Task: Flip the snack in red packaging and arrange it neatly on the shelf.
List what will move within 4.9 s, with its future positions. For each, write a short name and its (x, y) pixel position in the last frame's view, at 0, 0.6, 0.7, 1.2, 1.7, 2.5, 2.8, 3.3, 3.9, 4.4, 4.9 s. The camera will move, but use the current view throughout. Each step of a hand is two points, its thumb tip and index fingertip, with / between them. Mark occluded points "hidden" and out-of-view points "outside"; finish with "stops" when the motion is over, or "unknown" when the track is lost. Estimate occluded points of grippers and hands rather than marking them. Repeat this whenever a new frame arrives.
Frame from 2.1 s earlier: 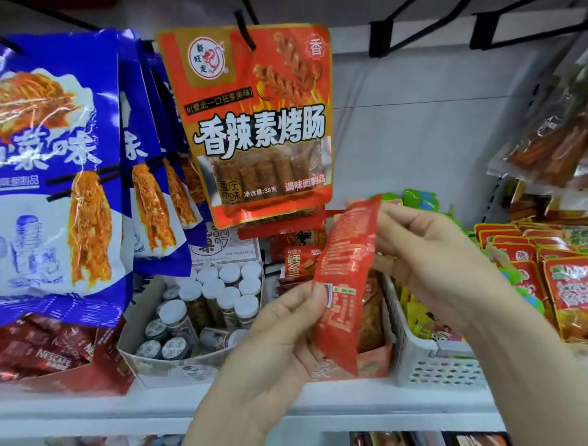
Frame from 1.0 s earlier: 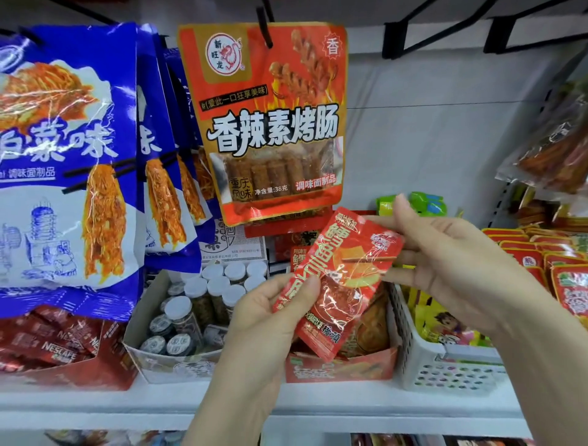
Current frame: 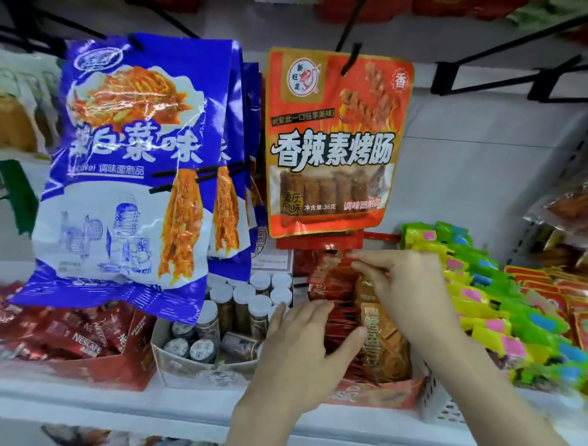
red snack packet: (334, 276) (342, 296) (343, 295) hidden hidden hidden hidden hidden hidden hidden hidden
red snack packet: (330, 280) (330, 280) (330, 280) (337, 280) (403, 300) (423, 309) (410, 301) (431, 293) (411, 300) (395, 257) (339, 264)
left hand: (363, 326)/(336, 292) (363, 316)/(333, 274) (365, 317)/(332, 273) (357, 320)/(330, 282) (383, 323)/(397, 317) (410, 330)/(411, 318) (384, 312)/(378, 300) (372, 283)/(426, 315) (379, 312)/(379, 308) (386, 403)/(368, 334) (350, 356)/(356, 333)
right hand: (352, 263)/(347, 254) (346, 274)/(336, 272) (343, 268)/(345, 257) (350, 272)/(350, 271) (433, 248)/(437, 247) (448, 237)/(418, 233) (438, 247)/(418, 250) (455, 238)/(429, 234) (434, 253)/(418, 256) (410, 247)/(407, 235) (364, 249)/(358, 244)

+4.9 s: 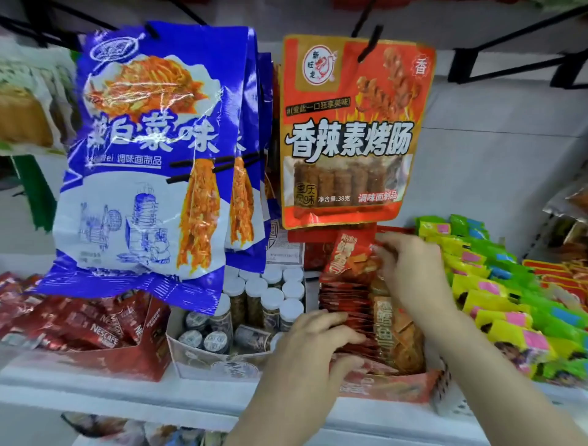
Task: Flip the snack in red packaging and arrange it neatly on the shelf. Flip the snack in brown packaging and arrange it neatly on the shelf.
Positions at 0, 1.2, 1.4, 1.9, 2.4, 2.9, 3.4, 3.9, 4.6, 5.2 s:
red snack packet: hidden (389, 348) (370, 332) (357, 325) (340, 325) (340, 326) (348, 327) (333, 324) (340, 315) (363, 338)
brown snack packet: (398, 335) (398, 335) (398, 335) (398, 335) (386, 340) (387, 334) (387, 329) (386, 319) (438, 313) (468, 305)
left hand: (365, 350)/(371, 327) (384, 342)/(393, 321) (368, 307)/(372, 298) (351, 308)/(354, 279) (325, 306)/(320, 274) (326, 299)/(322, 269) (338, 308)/(344, 273) (349, 354)/(355, 354) (357, 332)/(347, 302) (358, 325)/(348, 292)
right hand: (377, 243)/(372, 238) (420, 297)/(411, 286) (427, 294)/(410, 287) (401, 309)/(409, 298) (368, 301)/(371, 285) (350, 305)/(352, 314) (416, 304)/(402, 292) (398, 311)/(390, 292) (453, 268)/(453, 266) (483, 260)/(494, 261)

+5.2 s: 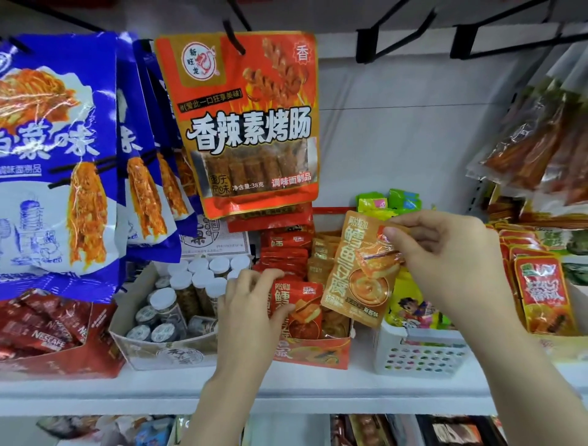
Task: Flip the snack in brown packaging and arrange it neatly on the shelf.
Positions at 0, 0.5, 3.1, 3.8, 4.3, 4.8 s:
red snack packet: (296, 311) (292, 311) (271, 313) stops
brown snack packet: (364, 269) (356, 271) (322, 281) (311, 303) (311, 325) (314, 343)
left hand: (294, 300)/(284, 271) (272, 286)/(276, 282) (300, 307)/(313, 298) (292, 332)/(293, 313) (287, 354)/(294, 348) (307, 369)/(299, 340)
right hand: (383, 227)/(385, 227) (370, 232)/(373, 230) (368, 193)/(332, 221) (320, 292)/(314, 285) (323, 310)/(318, 312) (323, 333)/(331, 347)

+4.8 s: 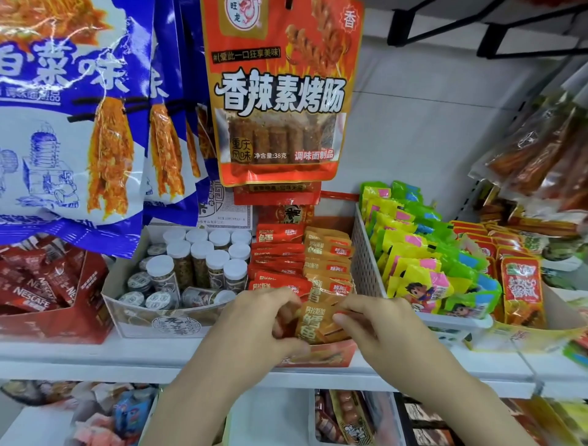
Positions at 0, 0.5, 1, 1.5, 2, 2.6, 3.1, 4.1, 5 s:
brown snack packet: (323, 320) (326, 335) (325, 333) (309, 336) (277, 332) (330, 332) (337, 333) stops
brown snack packet: hidden (324, 300) (329, 293) (325, 295) (330, 302) (358, 269) (372, 254) (357, 272) (395, 250)
left hand: (312, 345)/(305, 316) (311, 329)/(321, 326) (316, 310)/(319, 301) (292, 334)/(295, 338) (263, 324)/(261, 324) (320, 340)/(322, 327) (311, 289)/(308, 272) (373, 297)/(388, 296) (394, 328)/(389, 308)
right hand: (331, 311)/(338, 325) (342, 277)/(327, 269) (332, 281)/(333, 259) (298, 291)/(322, 263) (324, 307)/(323, 281) (384, 255)/(386, 254) (407, 208)/(407, 202) (390, 216)/(368, 208) (412, 209)/(380, 211)

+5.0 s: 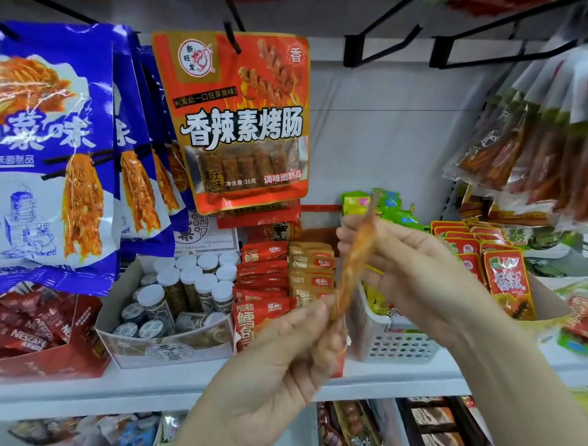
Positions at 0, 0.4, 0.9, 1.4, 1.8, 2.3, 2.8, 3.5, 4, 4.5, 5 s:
brown snack packet: (313, 346) (313, 346) (321, 342) (307, 352) (299, 355) hidden hidden (310, 348) stops
brown snack packet: (355, 262) (352, 257) (353, 260) (306, 332) (302, 343) (304, 342) (307, 349) (310, 342) (310, 342) (310, 342) hidden
brown snack packet: hidden hidden hidden hidden hidden (312, 309) (314, 316) (319, 314) (320, 313) (317, 316) (321, 296)
left hand: (348, 337)/(353, 318) (300, 294)/(295, 287) (308, 333)/(315, 327) (297, 360)/(299, 350) (301, 357)/(302, 338) (296, 363)/(291, 325) (308, 368)/(295, 346) (317, 289)/(318, 275) (314, 301)/(306, 276) (315, 307)/(305, 296) (309, 271)/(304, 261)
right hand: (369, 221)/(340, 226) (383, 225)/(365, 225) (357, 239)/(357, 231) (308, 328)/(309, 333) (304, 333)/(310, 350) (322, 291)/(314, 272) (313, 302)/(320, 284) (345, 287)/(336, 288) (340, 294)/(338, 289) (331, 308)/(338, 295) (324, 282)/(337, 290)

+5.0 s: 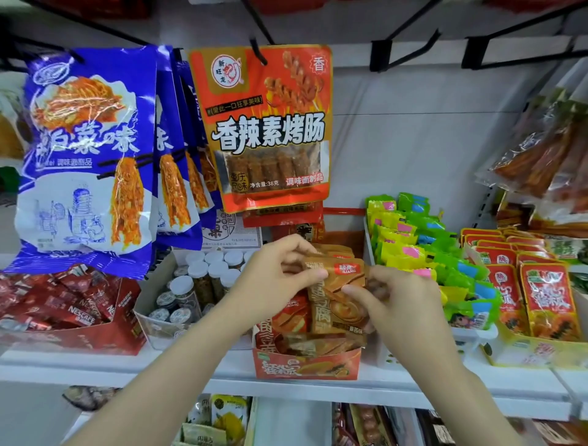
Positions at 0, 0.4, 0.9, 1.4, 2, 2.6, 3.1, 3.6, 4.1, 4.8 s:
brown snack packet: (336, 296) (349, 293) (351, 286) (325, 277) (325, 272) (357, 262) (366, 261) (359, 268) (352, 263) (336, 266)
brown snack packet: hidden (317, 291) hidden hidden hidden hidden hidden (273, 286) (267, 263) (275, 262)
left hand: (325, 271)/(321, 261) (328, 351)/(317, 314) (317, 358)/(323, 335) (315, 283)/(303, 257) (311, 274)/(306, 260) unknown
right hand: (339, 283)/(352, 291) (354, 283)/(369, 299) (356, 274)/(372, 287) (334, 259)/(333, 260) (340, 258)/(331, 251) (363, 244)/(357, 236) (370, 243)/(364, 234) (362, 249)/(357, 242) (366, 239)/(350, 241) (351, 242)/(336, 241)

